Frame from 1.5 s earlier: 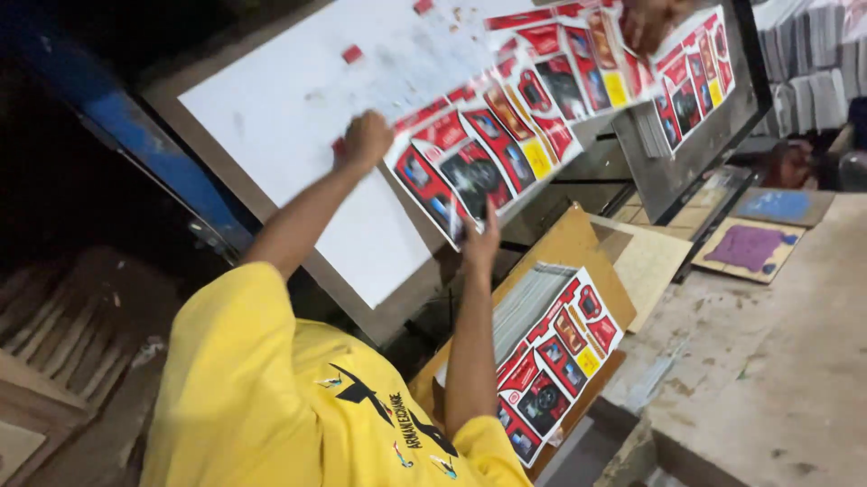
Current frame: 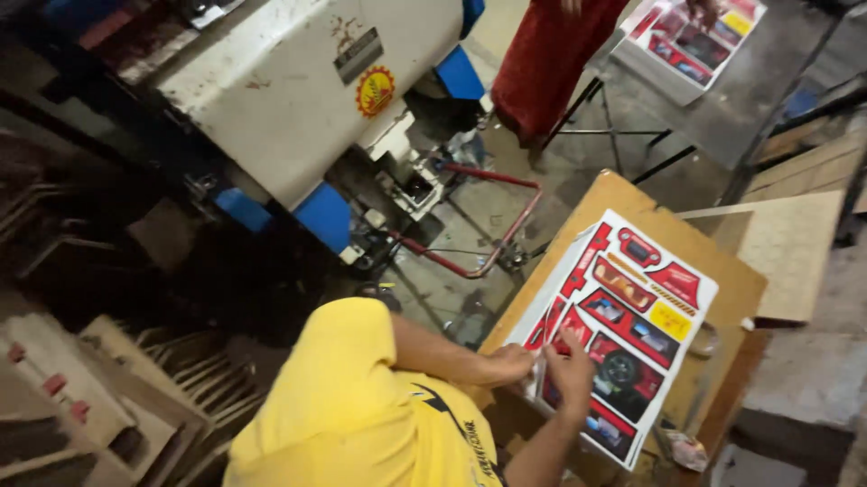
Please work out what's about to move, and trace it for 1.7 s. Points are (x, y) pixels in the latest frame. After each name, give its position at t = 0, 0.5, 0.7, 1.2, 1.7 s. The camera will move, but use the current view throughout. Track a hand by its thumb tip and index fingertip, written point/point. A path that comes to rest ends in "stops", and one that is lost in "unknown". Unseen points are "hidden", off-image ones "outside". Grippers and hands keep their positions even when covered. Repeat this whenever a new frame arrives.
red printed sticker sheet: (620, 331) (597, 296) (548, 215) (412, 84) (347, 35)
left hand: (536, 356)/(529, 372) (537, 311)/(559, 284) (490, 229)/(492, 224) (351, 98)/(345, 103) (299, 113)/(303, 114)
right hand: (548, 344)/(565, 327) (572, 399)/(587, 381) (531, 301)/(539, 282) (421, 176)/(434, 158) (493, 280)/(521, 261)

